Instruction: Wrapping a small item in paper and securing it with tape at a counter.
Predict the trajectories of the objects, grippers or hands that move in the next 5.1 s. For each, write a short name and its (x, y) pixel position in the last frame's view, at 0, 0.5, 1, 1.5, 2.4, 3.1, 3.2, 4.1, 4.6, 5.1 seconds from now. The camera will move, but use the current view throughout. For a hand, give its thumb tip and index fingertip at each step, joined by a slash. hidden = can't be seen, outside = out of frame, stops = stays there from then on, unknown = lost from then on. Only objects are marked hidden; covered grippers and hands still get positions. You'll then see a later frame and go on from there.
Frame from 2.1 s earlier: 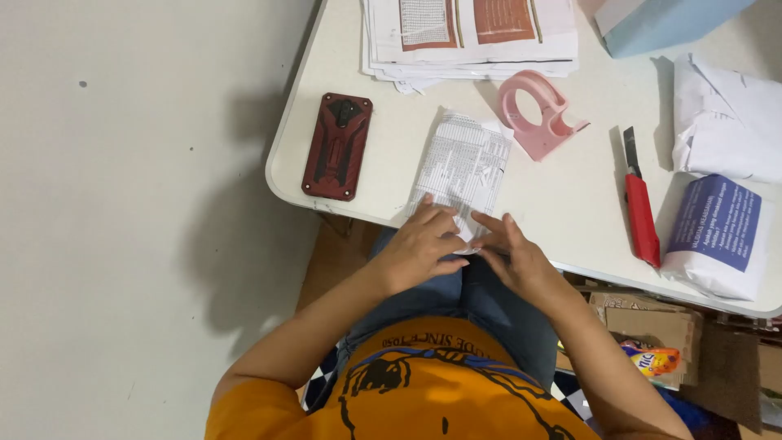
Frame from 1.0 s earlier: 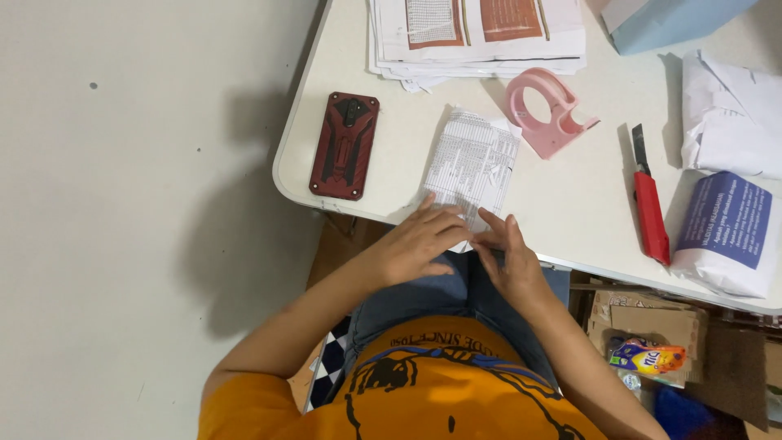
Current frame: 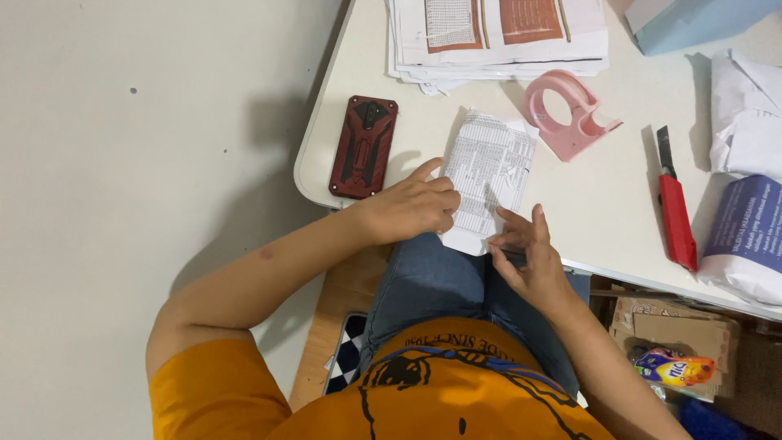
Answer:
left hand: (446, 230)/(435, 224) (435, 231)/(431, 225) (442, 238)/(436, 229) (448, 227)/(444, 227) (472, 236)/(475, 227) (495, 262)/(492, 229) (499, 265)/(493, 229) (496, 266)/(495, 227) (497, 267)/(491, 229) (498, 247)/(473, 197)
right hand: (493, 248)/(539, 200) (493, 246)/(541, 197) (485, 261)/(528, 207) (492, 244)/(534, 197) (488, 228)/(548, 171) (485, 215)/(483, 210) (483, 216)/(480, 213) (485, 201)/(485, 211) (475, 215)/(498, 203) (521, 178)/(548, 151)

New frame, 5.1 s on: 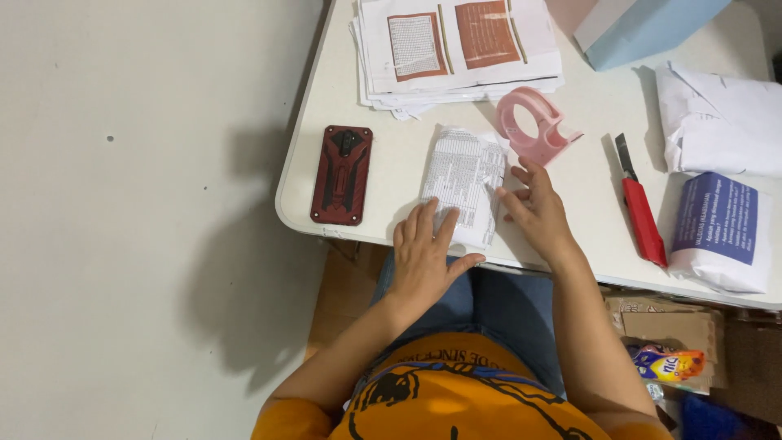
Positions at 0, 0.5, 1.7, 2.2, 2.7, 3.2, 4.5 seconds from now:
small package wrapped in printed paper: (463, 188) (469, 194) (485, 226) (485, 223) (488, 225) (488, 222) (489, 216)
left hand: (484, 258)/(455, 212) (486, 264)/(449, 222) (477, 250)/(481, 211) (473, 254)/(484, 241) (478, 274)/(484, 249) (477, 278)/(483, 261) (474, 272)/(485, 249)
right hand: (499, 189)/(521, 163) (506, 178)/(535, 144) (544, 267)/(530, 249) (503, 299)/(487, 280) (502, 296)/(499, 276) (499, 274)/(489, 268) (489, 264)/(495, 256)

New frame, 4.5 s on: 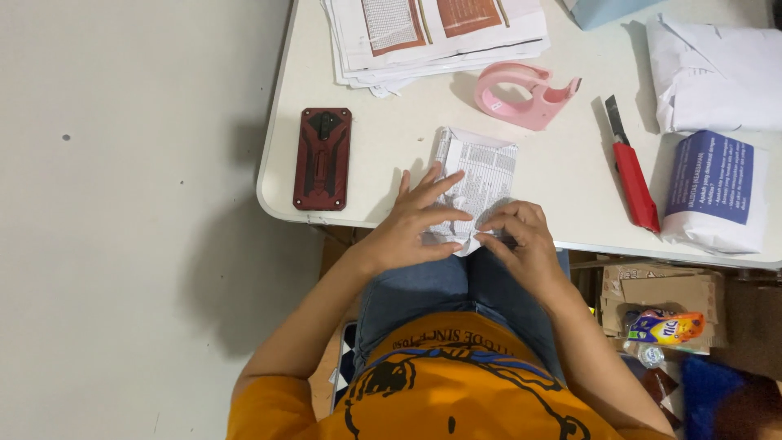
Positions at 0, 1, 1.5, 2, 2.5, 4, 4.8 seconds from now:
pink tape dispenser: (524, 95) (524, 95) (524, 95) (524, 95) (524, 95) (524, 95) (481, 100)
left hand: (459, 247)/(469, 223) (444, 239)/(445, 228) (438, 245)/(440, 240) (439, 235)/(443, 233) (446, 234)/(442, 233) (455, 214)/(459, 214) (465, 217)/(467, 123)
right hand: (475, 239)/(481, 230) (481, 233)/(473, 236) (482, 231)/(481, 229) (483, 240)/(479, 236) (479, 236)/(478, 233) (520, 165)/(532, 153) (503, 109)/(505, 97)

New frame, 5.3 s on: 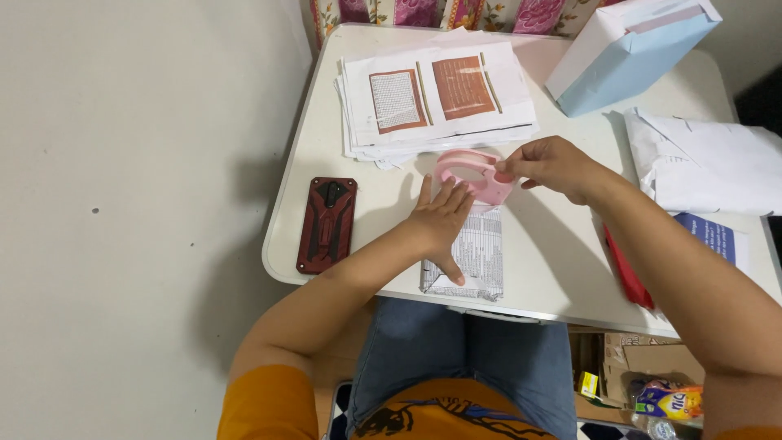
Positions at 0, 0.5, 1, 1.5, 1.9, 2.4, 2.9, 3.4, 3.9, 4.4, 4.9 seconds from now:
right hand: (498, 170)/(501, 177) (503, 167)/(503, 174) (505, 164)/(507, 166) (503, 165)/(507, 168) (502, 162)/(509, 164) (509, 162)/(511, 161) (526, 172)/(523, 182) (524, 175)/(523, 184) (524, 174)/(521, 176) (526, 189)/(523, 185) (497, 267)/(508, 229)

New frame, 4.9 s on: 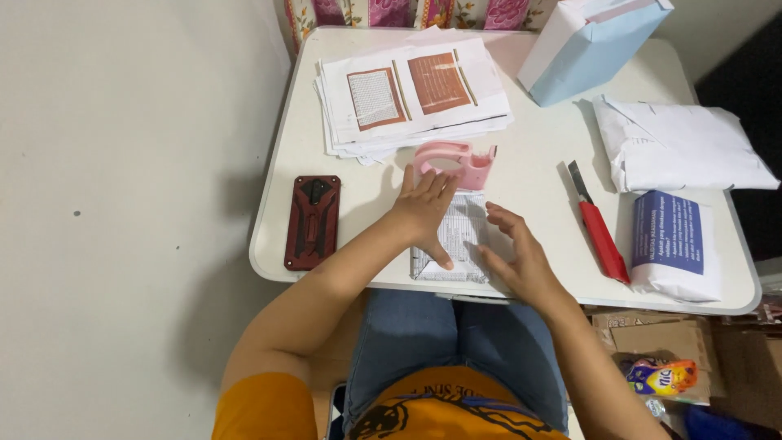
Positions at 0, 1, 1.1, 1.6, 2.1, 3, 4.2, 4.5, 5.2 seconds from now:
left hand: (452, 271)/(454, 179) (453, 268)/(443, 211) (454, 268)/(442, 213) (450, 269)/(446, 207) (449, 264)/(445, 255) (445, 276)/(444, 272) (445, 278)/(445, 273) (446, 280)/(444, 274) (435, 269)/(432, 259)
right hand: (481, 250)/(490, 213) (455, 195)/(455, 199) (449, 192)/(449, 200) (480, 201)/(476, 201) (468, 259)/(463, 254) (451, 259)/(447, 259) (446, 253)/(459, 219) (441, 245)/(456, 214) (465, 275)/(484, 229)

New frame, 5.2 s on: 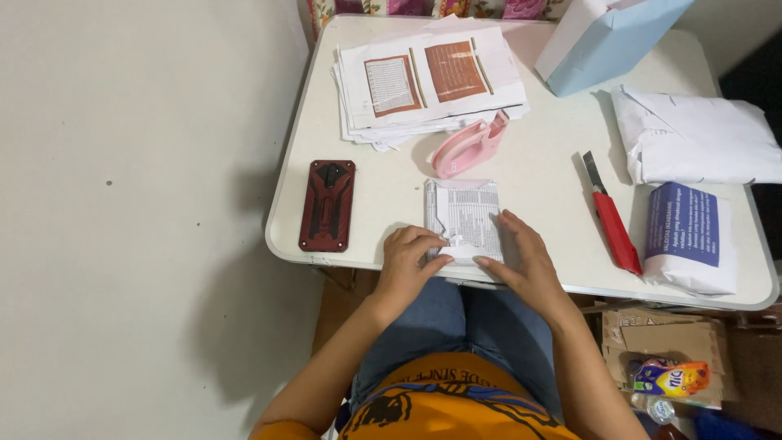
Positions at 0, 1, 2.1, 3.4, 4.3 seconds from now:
pink tape dispenser: (470, 147) (470, 147) (475, 156) (574, 122) (568, 118)
left hand: (448, 256)/(445, 246) (459, 210)/(432, 157) (458, 157)/(454, 128) (435, 153)/(435, 148) (461, 179)/(453, 178)
right hand: (478, 262)/(498, 218) (520, 197)/(544, 155) (491, 167)/(495, 148) (561, 149)/(600, 129) (507, 232)/(520, 198)

